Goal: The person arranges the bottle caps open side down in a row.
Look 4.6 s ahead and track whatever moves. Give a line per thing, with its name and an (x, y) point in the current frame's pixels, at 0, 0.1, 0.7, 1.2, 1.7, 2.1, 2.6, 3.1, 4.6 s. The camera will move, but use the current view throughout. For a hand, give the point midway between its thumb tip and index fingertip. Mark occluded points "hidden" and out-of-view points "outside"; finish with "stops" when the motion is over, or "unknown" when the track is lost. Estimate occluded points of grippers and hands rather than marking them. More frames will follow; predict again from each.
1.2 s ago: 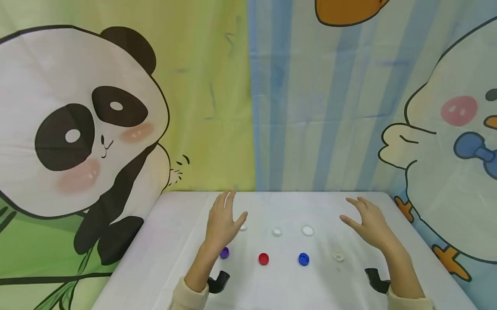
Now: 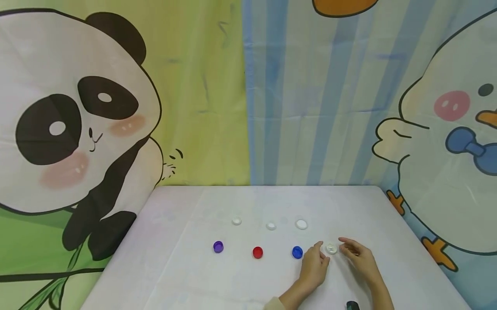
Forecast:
white bottle cap with printed code: (332, 249) (332, 249) (331, 249) (332, 248) (346, 238) (346, 236) (341, 242) (337, 244) (332, 251)
left hand: (325, 251) (325, 250) (327, 249) (329, 251) (343, 240) (342, 239) (336, 243) (329, 244) (327, 254)
right hand: (340, 244) (339, 246) (335, 250) (335, 251) (351, 240) (351, 238) (345, 243) (339, 245) (334, 247)

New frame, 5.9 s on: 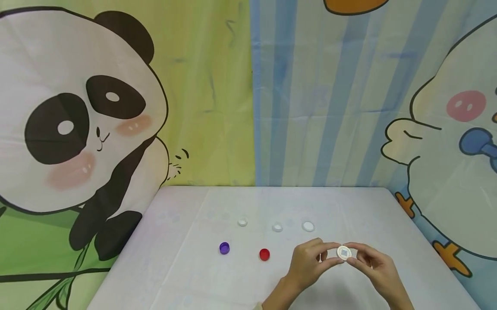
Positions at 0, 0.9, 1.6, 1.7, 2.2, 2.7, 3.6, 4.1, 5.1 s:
blue bottle cap: (304, 254) (304, 254) (304, 254) (304, 254) (304, 254) (305, 254) (305, 248) (304, 239) (302, 242)
left hand: (341, 256) (342, 256) (338, 260) (334, 256) (302, 245) (300, 253) (301, 249) (299, 240) (295, 243)
right hand: (347, 253) (345, 256) (343, 258) (343, 255) (314, 251) (307, 257) (305, 252) (307, 243) (305, 246)

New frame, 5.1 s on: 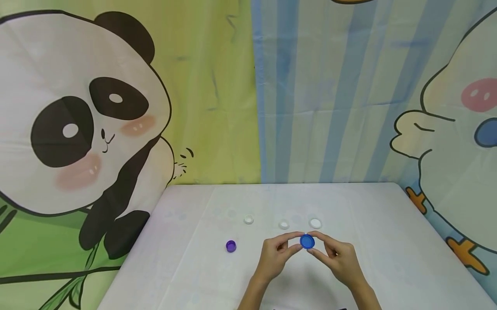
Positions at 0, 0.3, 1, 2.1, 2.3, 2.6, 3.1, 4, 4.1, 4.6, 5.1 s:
blue bottle cap: (308, 241) (306, 242) (304, 243) (308, 248) (308, 249) (309, 246) (307, 244) (308, 251) stops
left hand: (301, 242) (299, 242) (298, 245) (301, 251) (302, 251) (302, 248) (303, 246) (305, 252) (305, 253) (303, 255) (270, 239)
right hand: (311, 245) (310, 245) (307, 246) (311, 249) (310, 250) (311, 247) (310, 246) (309, 253) (309, 254) (309, 258) (296, 242)

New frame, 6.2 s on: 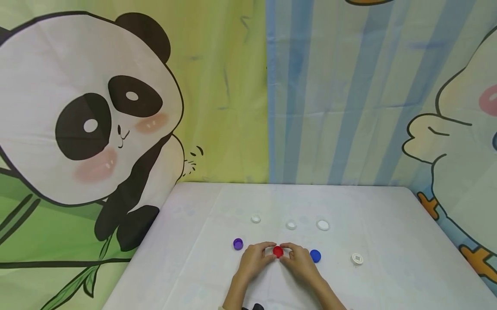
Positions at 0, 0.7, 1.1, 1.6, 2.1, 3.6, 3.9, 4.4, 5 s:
red bottle cap: (278, 251) (278, 251) (278, 240) (281, 237) (282, 239) (284, 240) (282, 236) (287, 243) (287, 245)
left hand: (275, 252) (274, 252) (274, 242) (277, 240) (276, 239) (280, 242) (278, 240) (282, 246) (282, 247)
right hand: (279, 253) (276, 253) (279, 242) (283, 240) (284, 242) (286, 244) (288, 242) (289, 246) (289, 247)

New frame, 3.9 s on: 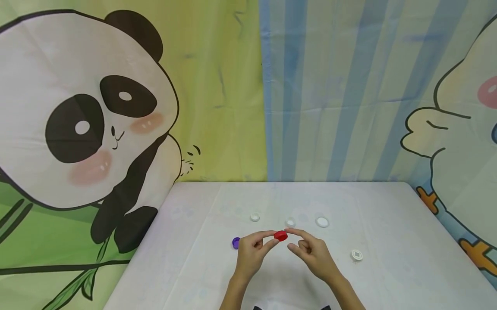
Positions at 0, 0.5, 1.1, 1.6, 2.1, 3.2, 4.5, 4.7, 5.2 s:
red bottle cap: (280, 235) (285, 243) (284, 244) (284, 241) (279, 241) (272, 249) stops
left hand: (276, 239) (280, 245) (280, 246) (280, 245) (275, 243) (268, 250) (231, 231) (231, 238) (232, 243)
right hand: (286, 241) (287, 244) (287, 245) (286, 244) (281, 245) (272, 251) (242, 239) (238, 241) (238, 243)

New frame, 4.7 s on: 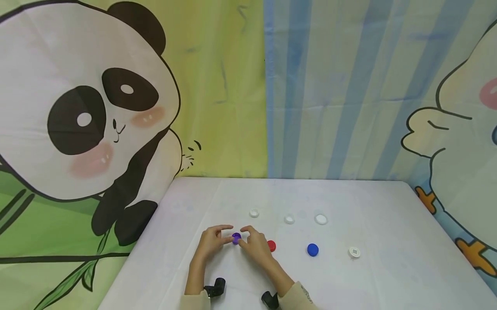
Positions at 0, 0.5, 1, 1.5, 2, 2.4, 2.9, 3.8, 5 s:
purple bottle cap: (236, 238) (236, 238) (236, 234) (244, 225) (268, 231) (277, 235) (281, 237) (280, 239) (278, 240)
left hand: (231, 234) (232, 239) (233, 235) (239, 226) (262, 233) (271, 237) (274, 235) (275, 242) (272, 243)
right hand: (238, 236) (237, 238) (236, 235) (246, 226) (270, 235) (278, 239) (282, 241) stops

